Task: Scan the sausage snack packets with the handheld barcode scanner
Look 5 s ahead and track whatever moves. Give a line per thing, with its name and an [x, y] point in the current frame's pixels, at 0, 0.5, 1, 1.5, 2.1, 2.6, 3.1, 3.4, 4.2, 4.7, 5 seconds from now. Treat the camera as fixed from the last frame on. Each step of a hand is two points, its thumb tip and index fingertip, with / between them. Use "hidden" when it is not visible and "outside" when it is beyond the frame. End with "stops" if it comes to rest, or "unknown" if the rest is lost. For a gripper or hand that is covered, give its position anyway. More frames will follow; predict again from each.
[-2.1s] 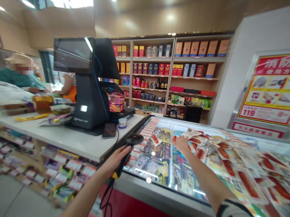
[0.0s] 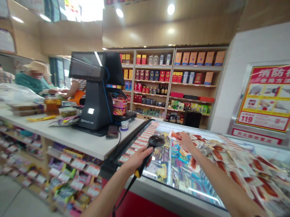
black and yellow handheld barcode scanner: [148, 153] [148, 149] [136, 147] [128, 149] [142, 151] [144, 154] [143, 151] [143, 149] [137, 148] [131, 147] [126, 150]
red sausage snack packet: [176, 136] [176, 135] [174, 140] [152, 137] hidden hidden hidden hidden hidden hidden hidden
red sausage snack packet: hidden hidden hidden [184, 148] [181, 146] [173, 140] [169, 137] [168, 136] [164, 136] [163, 138] [153, 139]
left hand: [152, 148]/[152, 154] [152, 144]/[152, 151] [140, 141]/[141, 148] [131, 144]/[132, 151] [146, 145]/[146, 152] [149, 148]/[148, 154] [146, 145]/[146, 153] [146, 143]/[145, 150] [139, 141]/[140, 149] [135, 141]/[135, 148] [129, 143]/[130, 151]
right hand: [178, 139]/[176, 135] [177, 138]/[177, 133] [174, 141]/[175, 139] [152, 137]/[154, 138] [181, 148]/[184, 148] [173, 141]/[173, 137] [170, 139]/[169, 135] [168, 138]/[167, 133] [165, 138]/[164, 134] [163, 140]/[164, 138] [153, 139]/[154, 141]

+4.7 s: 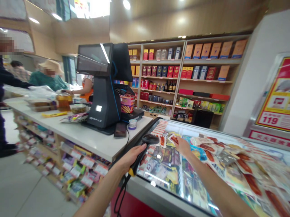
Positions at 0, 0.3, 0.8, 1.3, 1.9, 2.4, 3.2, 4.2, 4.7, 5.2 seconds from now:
black and yellow handheld barcode scanner: [142, 152] [136, 154] [154, 160] [151, 163] [155, 160] [156, 155] [147, 152] [151, 150] [154, 156] [154, 160]
red sausage snack packet: [175, 140] [164, 141] hidden hidden hidden hidden hidden hidden hidden hidden
red sausage snack packet: hidden [214, 174] [219, 174] [199, 167] [191, 145] [189, 142] [185, 142] hidden hidden hidden
pale snack packet with white label: hidden hidden hidden hidden hidden hidden hidden [198, 140] [191, 153] [188, 154]
left hand: [146, 145]/[146, 153] [140, 146]/[140, 155] [158, 154]/[159, 162] [156, 155]/[156, 163] [160, 153]/[159, 161] [160, 148]/[161, 155] [151, 146]/[151, 154] [153, 146]/[153, 154] [157, 150]/[157, 159] [158, 153]/[159, 162]
right hand: [175, 142]/[176, 140] [164, 140]/[164, 142] [208, 165]/[211, 166] [192, 163]/[192, 156] [186, 146]/[184, 137] [185, 145]/[183, 136] [182, 143]/[183, 140] [198, 141]/[195, 140] [194, 159]/[189, 159] [183, 150]/[183, 149]

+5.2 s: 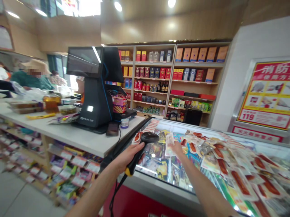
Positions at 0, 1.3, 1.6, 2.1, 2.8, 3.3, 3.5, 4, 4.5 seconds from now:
black and yellow handheld barcode scanner: [140, 150] [132, 144] [127, 144] [135, 143] [145, 149] [143, 148] [143, 148] [141, 147] [140, 149]
pale snack packet with white label: [170, 145] [165, 139] [156, 137] [150, 132] hidden hidden hidden hidden hidden
red sausage snack packet: hidden [183, 143] [183, 143] [181, 141] [172, 147] [176, 140] [178, 144] [172, 147] [171, 150]
left hand: [144, 143]/[145, 151] [135, 137]/[138, 145] [130, 137]/[133, 145] [137, 138]/[139, 145] [148, 142]/[149, 149] [146, 141]/[150, 148] [146, 141]/[150, 148] [144, 140]/[147, 147] [141, 139]/[144, 147]
right hand: [170, 144]/[171, 143] [166, 141]/[166, 140] [158, 138]/[158, 137] [176, 138]/[179, 137] [173, 149]/[175, 147] [175, 143]/[177, 138] [176, 146]/[177, 146] [171, 150]/[169, 146] [172, 150]/[174, 149]

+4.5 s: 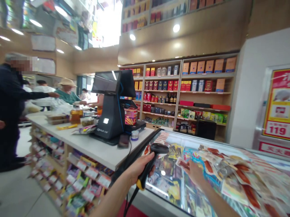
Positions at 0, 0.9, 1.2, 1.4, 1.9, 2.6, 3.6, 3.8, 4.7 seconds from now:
black and yellow handheld barcode scanner: [151, 162] [149, 160] [150, 157] [143, 156] [143, 156] [161, 161] [155, 159] [148, 156] [156, 160]
red sausage snack packet: [184, 165] [180, 143] [180, 143] [180, 146] [162, 147] hidden hidden hidden hidden
red sausage snack packet: [208, 167] [208, 167] [208, 167] [208, 167] [208, 167] [197, 165] [182, 148] [180, 149] [164, 155]
left hand: [153, 151]/[155, 160] [153, 153]/[156, 161] [153, 150]/[156, 158] [146, 149]/[150, 157] [146, 150]/[147, 158] [164, 155]/[165, 162] [158, 152]/[160, 159] [151, 149]/[152, 157] [160, 153]/[161, 160]
right hand: [184, 166]/[186, 165] [182, 147]/[182, 143] [181, 145]/[181, 142] [179, 147]/[181, 146] [161, 149]/[162, 144] [196, 166]/[200, 166] [184, 151]/[184, 149] [181, 151]/[183, 150] [199, 168]/[200, 168]

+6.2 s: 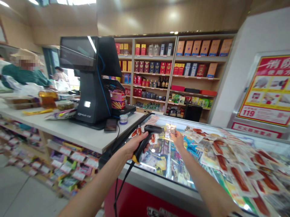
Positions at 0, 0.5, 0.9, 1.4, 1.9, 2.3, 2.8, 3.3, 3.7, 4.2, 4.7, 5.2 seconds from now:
black and yellow handheld barcode scanner: [145, 141] [143, 137] [131, 137] [144, 138] [148, 140] [141, 143] [143, 141] [140, 140] [140, 142] [142, 141] [146, 138] [142, 135]
white-backed snack packet: hidden hidden hidden [189, 131] [177, 139] [177, 138] [168, 139] [169, 139] [171, 135] [170, 132] stops
left hand: [148, 133]/[151, 140] [145, 129]/[148, 136] [133, 131]/[135, 137] [147, 132]/[148, 138] [152, 133]/[153, 139] [144, 135]/[146, 143] [146, 133]/[147, 141] [143, 132]/[145, 140] [143, 131]/[147, 141] [146, 132]/[149, 141] [149, 127]/[152, 136] [144, 126]/[148, 133]

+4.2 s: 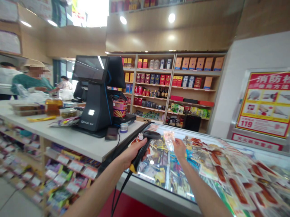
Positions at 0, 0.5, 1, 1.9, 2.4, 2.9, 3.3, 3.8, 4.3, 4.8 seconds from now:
black and yellow handheld barcode scanner: [143, 148] [146, 145] [143, 143] [150, 148] [148, 150] [149, 151] [141, 148] [141, 145] [132, 146] [137, 144]
clear snack packet with printed label: hidden hidden hidden [200, 154] [194, 152] [182, 148] [168, 139] [167, 137] [160, 138] [154, 140]
left hand: [147, 139]/[150, 148] [150, 135]/[152, 143] [145, 134]/[148, 141] [153, 139]/[156, 146] [152, 140]/[154, 147] [152, 142]/[155, 149] [143, 139]/[147, 146] [144, 136]/[147, 145] [135, 138]/[138, 144] [139, 139]/[141, 144]
right hand: [174, 140]/[174, 139] [175, 139]/[174, 139] [173, 138]/[174, 138] [195, 151]/[199, 149] [192, 152]/[192, 152] [183, 145]/[182, 145] [170, 137]/[170, 136] [168, 137]/[169, 135] unknown

